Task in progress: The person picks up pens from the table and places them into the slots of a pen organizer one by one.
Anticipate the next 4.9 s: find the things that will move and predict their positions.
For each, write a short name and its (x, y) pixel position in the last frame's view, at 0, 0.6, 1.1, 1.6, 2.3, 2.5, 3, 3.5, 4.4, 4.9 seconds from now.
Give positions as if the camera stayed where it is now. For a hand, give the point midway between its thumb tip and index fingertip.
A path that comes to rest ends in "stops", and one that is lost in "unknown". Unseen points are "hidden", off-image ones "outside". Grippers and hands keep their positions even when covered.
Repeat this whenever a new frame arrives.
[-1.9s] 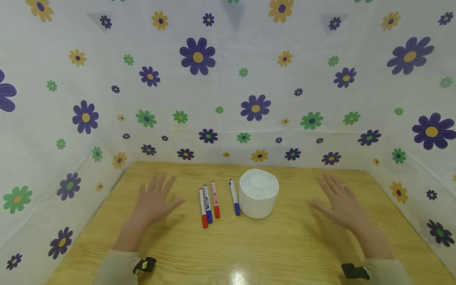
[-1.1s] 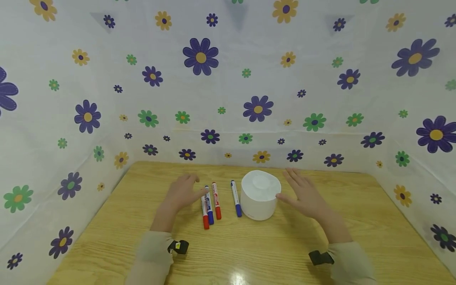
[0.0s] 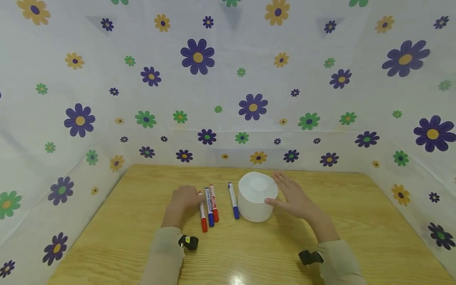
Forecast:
red-capped white marker: (202, 212) (201, 209) (205, 203) (211, 199) (219, 178) (221, 174) (224, 163) (227, 168) (245, 174) (245, 174)
left hand: (201, 198) (204, 193) (210, 186) (212, 182) (216, 167) (218, 165) (218, 158) (223, 163) (230, 169) (224, 170)

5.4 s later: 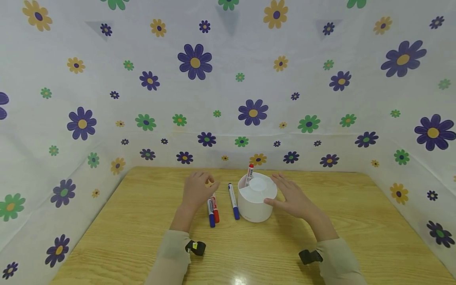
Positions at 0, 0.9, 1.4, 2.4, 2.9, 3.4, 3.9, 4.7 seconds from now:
blue-capped white marker: (210, 208) (210, 208) (210, 209) (209, 202) (214, 198) (222, 193) (227, 184) (238, 179)
left hand: (217, 182) (210, 196) (209, 198) (212, 190) (216, 187) (222, 180) (226, 174) (233, 174)

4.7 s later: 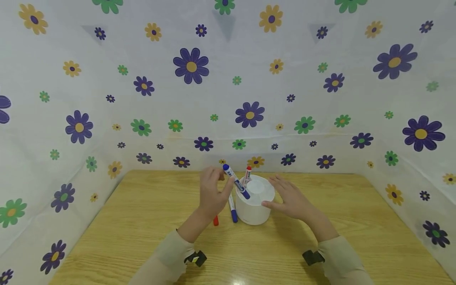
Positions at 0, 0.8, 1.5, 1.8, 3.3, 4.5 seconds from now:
blue-capped white marker: (237, 182) (242, 195) stops
red-capped white marker: (216, 220) (216, 220) (216, 220) (216, 220) (215, 208) (213, 210)
left hand: (232, 177) (237, 192) (231, 193) (224, 192) (213, 196) (217, 194)

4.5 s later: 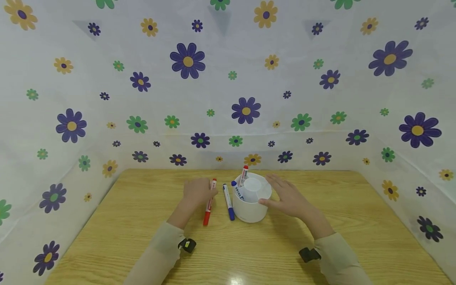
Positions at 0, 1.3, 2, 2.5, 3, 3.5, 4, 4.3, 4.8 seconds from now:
red-capped white marker: (210, 202) (218, 179) (227, 165) (237, 163) (252, 174) (258, 188) (261, 192) stops
left hand: (214, 191) (218, 172) (224, 160) (234, 160) (248, 170) (256, 181) (255, 182) (246, 175) (230, 169)

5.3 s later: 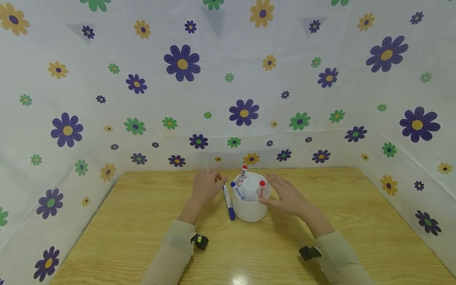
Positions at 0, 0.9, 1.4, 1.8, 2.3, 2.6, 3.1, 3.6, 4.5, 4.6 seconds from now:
blue-capped white marker: (229, 202) (229, 202) (229, 204) (225, 204) (221, 200) (222, 197) (225, 194) (228, 184) (227, 159) (229, 159)
left hand: (225, 179) (226, 190) (228, 189) (226, 189) (226, 186) (228, 183) (229, 177) (230, 169) (233, 151) (233, 151)

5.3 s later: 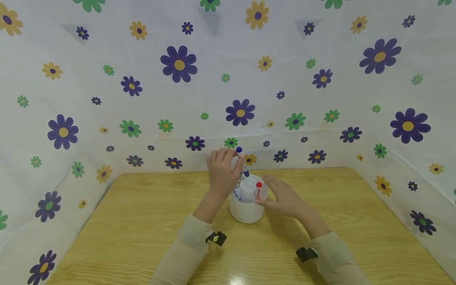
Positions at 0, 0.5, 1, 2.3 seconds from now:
blue-capped white marker: (243, 162) (245, 169) (247, 170) (260, 178)
left hand: (242, 156) (244, 162) (246, 167) (238, 171)

